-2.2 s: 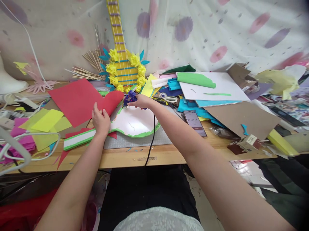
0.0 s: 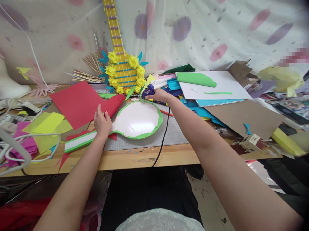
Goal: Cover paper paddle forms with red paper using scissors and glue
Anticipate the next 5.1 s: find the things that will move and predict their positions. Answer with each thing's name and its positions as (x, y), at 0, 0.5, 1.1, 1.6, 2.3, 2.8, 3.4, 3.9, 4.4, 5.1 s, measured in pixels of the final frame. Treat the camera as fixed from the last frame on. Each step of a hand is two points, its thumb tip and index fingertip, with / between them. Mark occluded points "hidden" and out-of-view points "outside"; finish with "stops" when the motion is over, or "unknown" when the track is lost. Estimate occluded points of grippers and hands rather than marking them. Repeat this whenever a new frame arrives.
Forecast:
blue hot glue gun: (148, 91) (164, 93) (163, 93) (169, 96) (172, 98) (170, 99) (175, 103) (179, 102) (170, 99) (159, 108)
white paddle form with green edging: (129, 121) (129, 121) (129, 121) (129, 121) (129, 121) (129, 121) (129, 121) (131, 120) (132, 111) (132, 110)
left hand: (106, 113)/(100, 104) (106, 112)/(101, 104) (107, 112)/(102, 104) (108, 111)/(102, 103) (109, 112)/(105, 103) (109, 111)/(104, 102) (111, 112)/(106, 103) (115, 124)/(113, 111) (121, 122)/(114, 106) (121, 121)/(115, 103)
right hand: (146, 98)/(150, 97) (161, 100)/(166, 99) (159, 100)/(164, 100) (165, 103)/(170, 103) (167, 105)/(171, 105) (166, 106)/(171, 106) (171, 111)/(178, 110) (175, 107)/(179, 111) (165, 107)/(168, 109) (157, 116)/(164, 115)

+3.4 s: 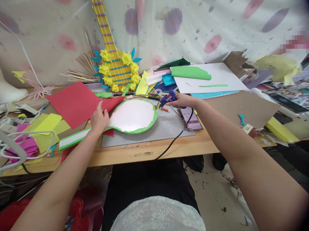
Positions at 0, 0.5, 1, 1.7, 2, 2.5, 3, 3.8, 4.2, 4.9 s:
blue hot glue gun: (168, 98) (172, 97) (163, 94) (153, 104) (159, 102) (168, 98) (168, 92) (155, 102) (148, 108) (159, 92)
white paddle form with green edging: (125, 117) (125, 117) (126, 108) (126, 107) (126, 107) (126, 107) (126, 108) (126, 108) (128, 111) hidden
left hand: (106, 110)/(101, 102) (110, 121)/(108, 109) (117, 119)/(110, 105) (117, 118)/(110, 102) (117, 119)/(110, 102) (117, 118)/(111, 102) (115, 118)/(113, 103) (115, 117)/(113, 103) (117, 119)/(114, 105) unknown
right hand: (165, 106)/(172, 105) (168, 102)/(172, 106) (158, 102)/(162, 104) (151, 111)/(158, 111) (156, 109)/(164, 109) (164, 104)/(171, 104) (164, 99)/(170, 99) unknown

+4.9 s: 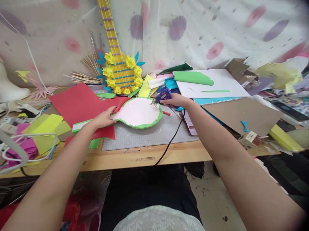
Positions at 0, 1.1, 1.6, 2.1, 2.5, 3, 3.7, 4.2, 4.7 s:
blue hot glue gun: (163, 96) (138, 96) (154, 103) (150, 94) (149, 90) (164, 97) (155, 103) (169, 97) (175, 103)
right hand: (159, 104)/(165, 104) (136, 103)/(141, 101) (153, 110)/(159, 111) (147, 101)/(152, 101) (146, 97)/(150, 96) (161, 104)/(168, 104) (155, 112)/(162, 109) (166, 103)/(172, 104) (168, 106)/(171, 109)

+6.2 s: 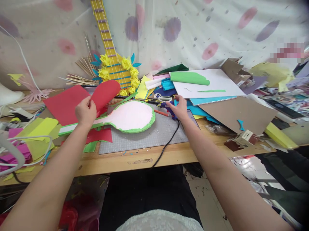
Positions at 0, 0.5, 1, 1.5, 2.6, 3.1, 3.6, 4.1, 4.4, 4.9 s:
red paper oval cutout: (104, 96) (134, 93) (133, 106) (132, 109) (134, 114) stops
left hand: (92, 101)/(93, 97) (130, 114)/(136, 106) (119, 103)/(118, 103) (117, 105)/(116, 105) (119, 112)/(118, 112) (118, 114)/(117, 113) (117, 114)/(115, 113) (135, 111)/(132, 104) (136, 114)/(130, 106) (135, 114)/(130, 107)
right hand: (166, 102)/(173, 98) (143, 85)/(142, 81) (146, 98)/(146, 94) (151, 101)/(155, 100) (149, 106)/(151, 106) (148, 107)/(149, 106) (148, 107)/(150, 103) (149, 105)/(150, 103) (152, 103)/(152, 101) (158, 91)/(158, 84)

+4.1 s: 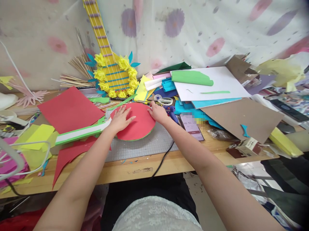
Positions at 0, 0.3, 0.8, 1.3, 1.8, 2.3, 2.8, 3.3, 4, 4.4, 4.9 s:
right hand: (148, 109)/(150, 106) (152, 106)/(152, 104) (158, 96)/(158, 88) (163, 113)/(165, 111) (145, 115)/(142, 108) (142, 120)/(140, 112) (132, 126)/(136, 111) (138, 111)/(137, 103) (130, 110)/(129, 106) (134, 107)/(133, 100) (138, 112)/(138, 106)

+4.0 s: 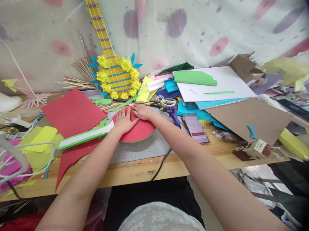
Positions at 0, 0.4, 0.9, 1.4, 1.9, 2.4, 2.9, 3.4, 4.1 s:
left hand: (139, 118)/(129, 108) (134, 111)/(130, 101) (139, 112)/(135, 106) (139, 112)/(135, 106) (139, 112)/(135, 106) (133, 112)/(129, 105) (130, 116)/(126, 110) (130, 116)/(126, 109) (128, 117)/(126, 109)
right hand: (133, 112)/(132, 107) (137, 108)/(136, 101) (140, 113)/(141, 107) (140, 114)/(141, 107) (140, 112)/(138, 106) (138, 112)/(137, 105) (131, 120)/(133, 111) (131, 120)/(130, 112) (126, 135)/(126, 118)

